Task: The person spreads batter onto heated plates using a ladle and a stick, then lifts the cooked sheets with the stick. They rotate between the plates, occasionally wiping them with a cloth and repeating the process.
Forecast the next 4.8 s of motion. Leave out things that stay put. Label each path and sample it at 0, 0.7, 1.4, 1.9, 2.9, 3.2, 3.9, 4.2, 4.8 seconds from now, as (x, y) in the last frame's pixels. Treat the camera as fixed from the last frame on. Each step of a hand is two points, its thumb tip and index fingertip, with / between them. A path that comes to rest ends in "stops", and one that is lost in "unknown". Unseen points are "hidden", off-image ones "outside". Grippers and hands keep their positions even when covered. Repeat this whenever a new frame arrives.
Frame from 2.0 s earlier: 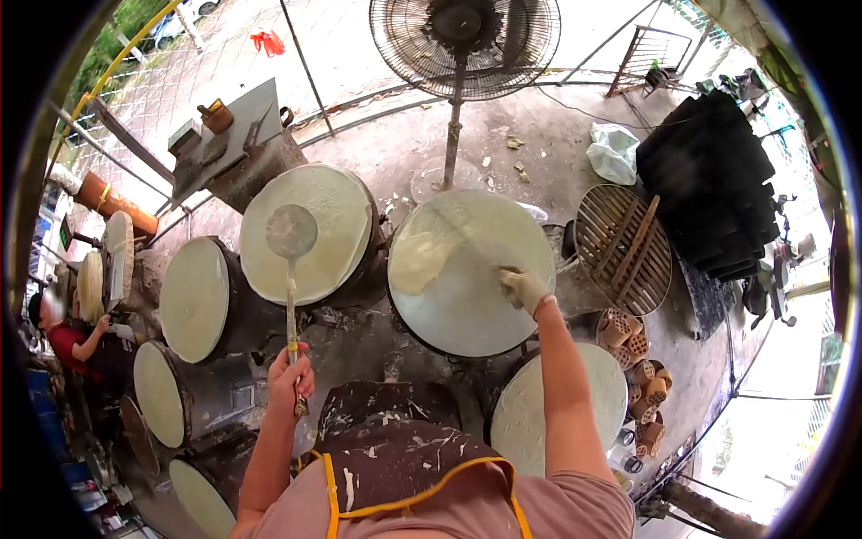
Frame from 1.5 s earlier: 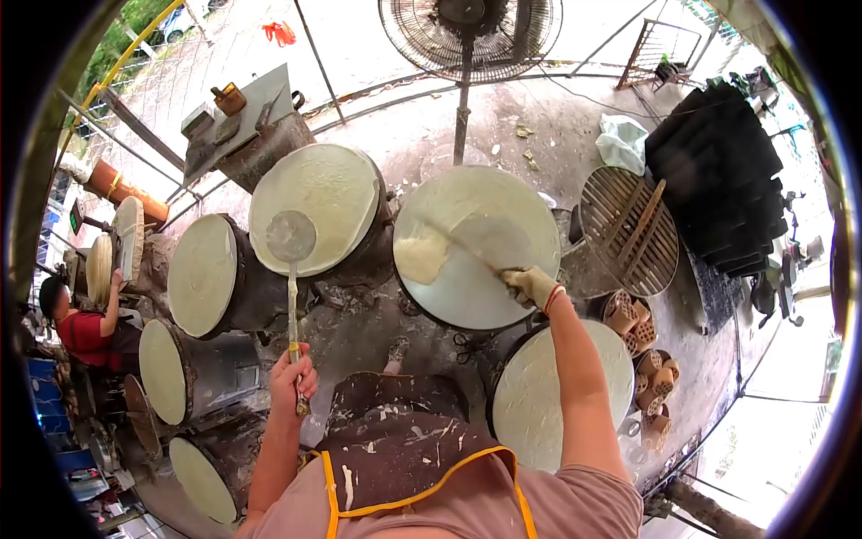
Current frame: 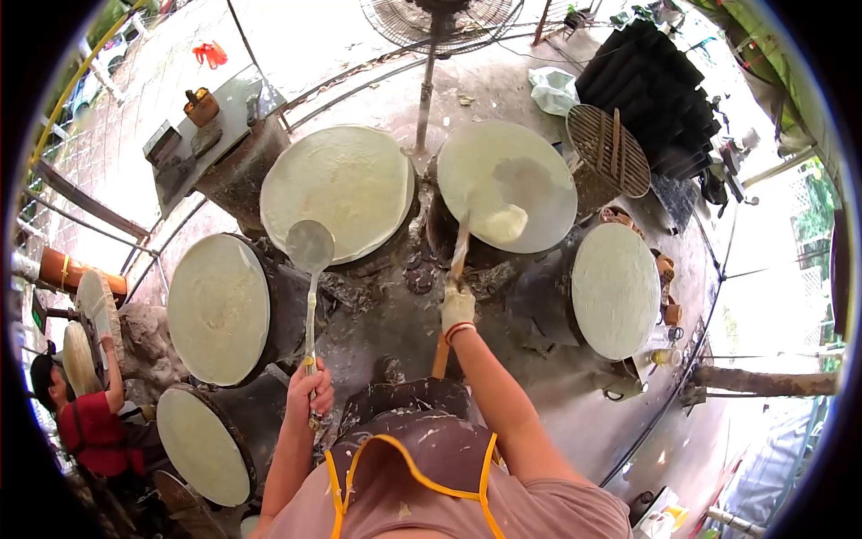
long-handled metal ladle: (312, 294) (475, 303) (510, 272) (455, 266) (483, 252) (489, 251) (489, 275) (483, 282) (504, 225)
flat wooden spreading stick: (457, 269) (516, 283) (546, 283) (566, 189) (560, 229) (567, 213) (567, 204) (564, 213) (563, 274)
left hand: (318, 374)/(320, 367) (484, 382)/(487, 375) (516, 358)/(513, 349) (466, 354)/(463, 346) (486, 329)/(484, 321) (493, 330)/(490, 320) (497, 334)/(494, 328) (492, 334)/(491, 331) (514, 274)/(509, 276)
right hand: (452, 281)/(449, 282) (529, 311)/(524, 313) (558, 314)/(557, 311) (570, 202)/(570, 192) (562, 241)/(560, 237) (570, 226)/(565, 221) (570, 217)/(564, 210) (570, 224)/(563, 221) (563, 280)/(557, 276)

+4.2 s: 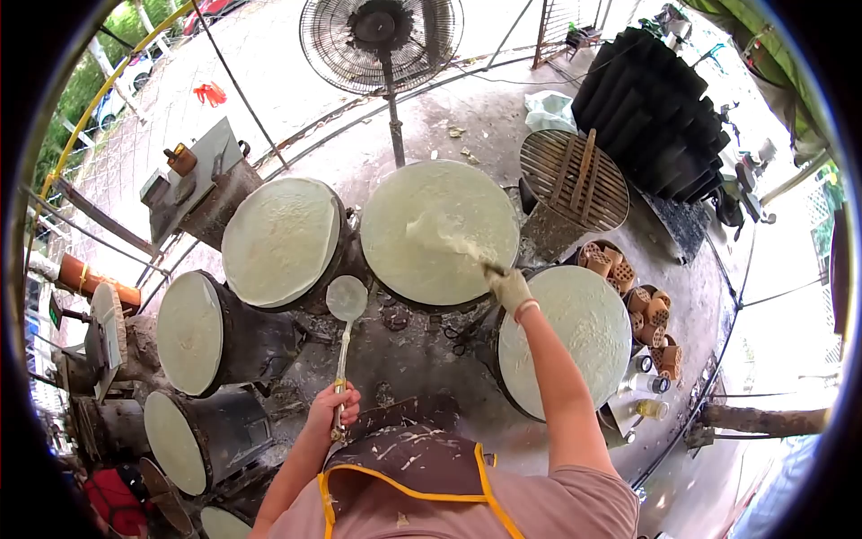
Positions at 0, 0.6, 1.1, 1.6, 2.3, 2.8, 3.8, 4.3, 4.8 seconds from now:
long-handled metal ladle: (345, 341) (375, 284) (362, 293) (255, 370) (144, 417) (136, 410) (158, 338) (220, 322) (276, 294)
flat wooden spreading stick: (482, 261) (475, 331) (472, 313) (378, 308) (174, 287) (189, 273) (272, 198) (536, 78) (541, 171)
round thin cooked sheet: (190, 333) (190, 333) (190, 333) (190, 333) (182, 340) (177, 328) (233, 235) (472, 180) (575, 165)
left hand: (347, 391)/(348, 388) (385, 334)/(381, 336) (364, 345)/(367, 348) (271, 404)/(275, 404) (159, 436)/(159, 433) (148, 426)/(149, 423) (165, 366)/(168, 363) (225, 353)/(228, 349) (279, 333)/(285, 330)
right hand: (487, 274)/(483, 270) (472, 338)/(470, 332) (462, 321)/(462, 313) (403, 335)/(403, 325) (180, 296)/(190, 290) (188, 289)/(194, 292) (261, 214)/(266, 210) (527, 125)/(529, 125) (555, 177)/(557, 174)

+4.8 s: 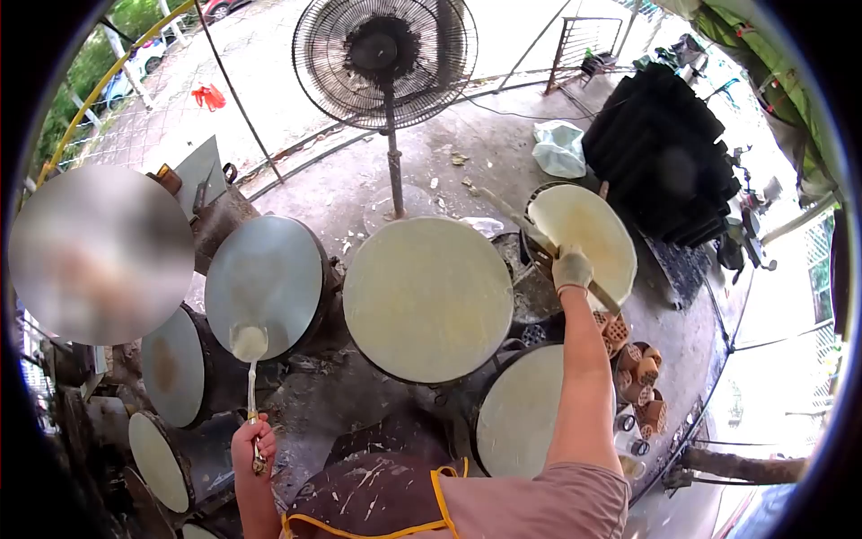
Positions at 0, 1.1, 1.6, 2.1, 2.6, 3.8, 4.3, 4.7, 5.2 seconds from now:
long-handled metal ladle: (252, 380) outside outside outside hidden (214, 297) (239, 257) (218, 252) (197, 266)
flat wooden spreading stick: (545, 245) hidden outside outside hidden (295, 328) (269, 291) (275, 314) (242, 290)
left hand: (256, 421)/(262, 416) outside outside outside unknown

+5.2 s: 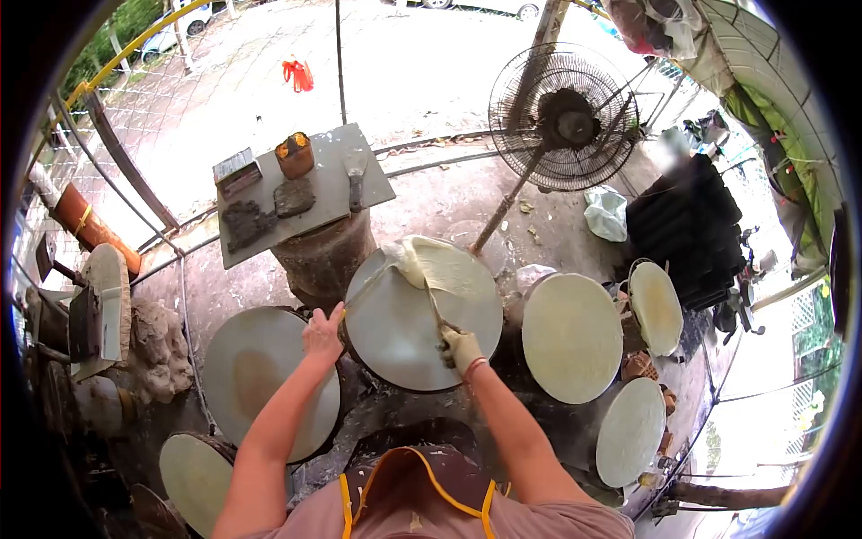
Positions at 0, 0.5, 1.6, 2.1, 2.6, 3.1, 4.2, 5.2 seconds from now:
long-handled metal ladle: (374, 280) (344, 318) (376, 379) (407, 404) (418, 412) (279, 469) (412, 500) (429, 458)
flat wooden spreading stick: (439, 318) (467, 304) (472, 284) (465, 316) (480, 362) (411, 412) (490, 387) (486, 359)
left hand: (328, 334)/(338, 304) (309, 375)/(316, 348) (396, 438)/(384, 435) (428, 465)/(418, 460) (419, 468)/(407, 458) (323, 531)/(328, 523) outside/(439, 534) (442, 510)/(447, 502)
right hand: (446, 330)/(442, 330) (461, 322)/(458, 318) (486, 300)/(484, 308) (477, 319)/(472, 324) (503, 368)/(495, 367) (405, 431)/(405, 426) (498, 408)/(495, 404) (499, 373)/(495, 360)

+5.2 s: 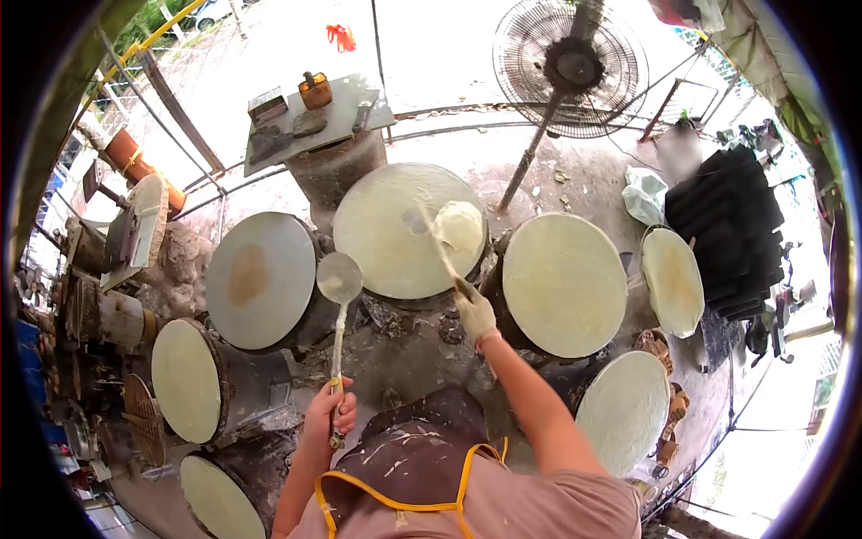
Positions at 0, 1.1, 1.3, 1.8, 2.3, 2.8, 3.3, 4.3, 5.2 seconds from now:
long-handled metal ladle: (341, 323) (371, 298) (379, 278) (373, 285) (248, 258) (232, 249) (206, 263) (186, 298) (159, 337)
flat wooden spreading stick: (451, 269) (449, 244) (479, 285) (432, 274) (351, 271) (276, 269) (283, 273) (242, 264) (243, 265)
left hand: (339, 390)/(348, 383) (386, 348)/(383, 347) (396, 326)/(391, 325) (380, 337)/(383, 332) (271, 317)/(268, 309) (231, 294)/(228, 283) (202, 309)/(199, 285) (181, 345)/(178, 326) (181, 370)/(183, 363)
right hand: (461, 285)/(462, 274) (467, 261)/(462, 256) (474, 303)/(470, 302) (454, 300)/(449, 291) (360, 293)/(360, 282) (281, 287)/(288, 282) (272, 286)/(285, 284) (251, 276)/(258, 270) (248, 266)/(252, 269)

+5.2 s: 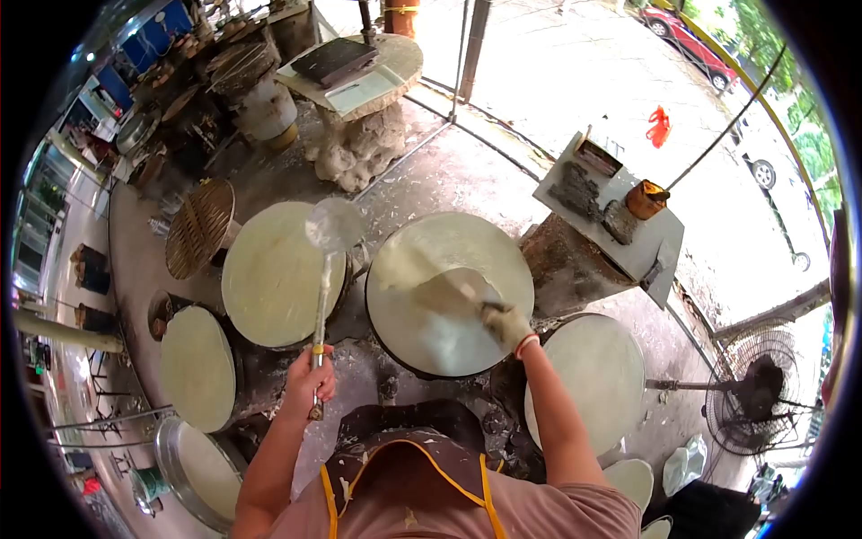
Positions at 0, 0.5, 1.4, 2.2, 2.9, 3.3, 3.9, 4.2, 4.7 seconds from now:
long-handled metal ladle: (323, 290) (278, 349) (273, 381) (214, 385) (268, 423) (351, 456) (343, 430) (323, 418) (315, 405)
flat wooden spreading stick: (471, 299) (472, 288) (447, 361) (380, 379) (454, 403) (490, 388) (496, 358) (471, 353) (468, 374)
left hand: (326, 363)/(331, 350) (300, 411)/(301, 400) (284, 437)/(290, 425) (211, 432)/(217, 425) (269, 471)/(275, 465) (343, 507)/(350, 498) (333, 490)/(339, 478) (313, 470)/(319, 462) (310, 456)/(312, 449)
right hand: (478, 311)/(474, 309) (488, 304)/(478, 303) (473, 384)/(470, 377) (363, 388)/(368, 386) (444, 421)/(444, 419) (487, 410)/(488, 410) (498, 374)/(505, 362) (474, 377)/(478, 367) (469, 391)/(472, 382)

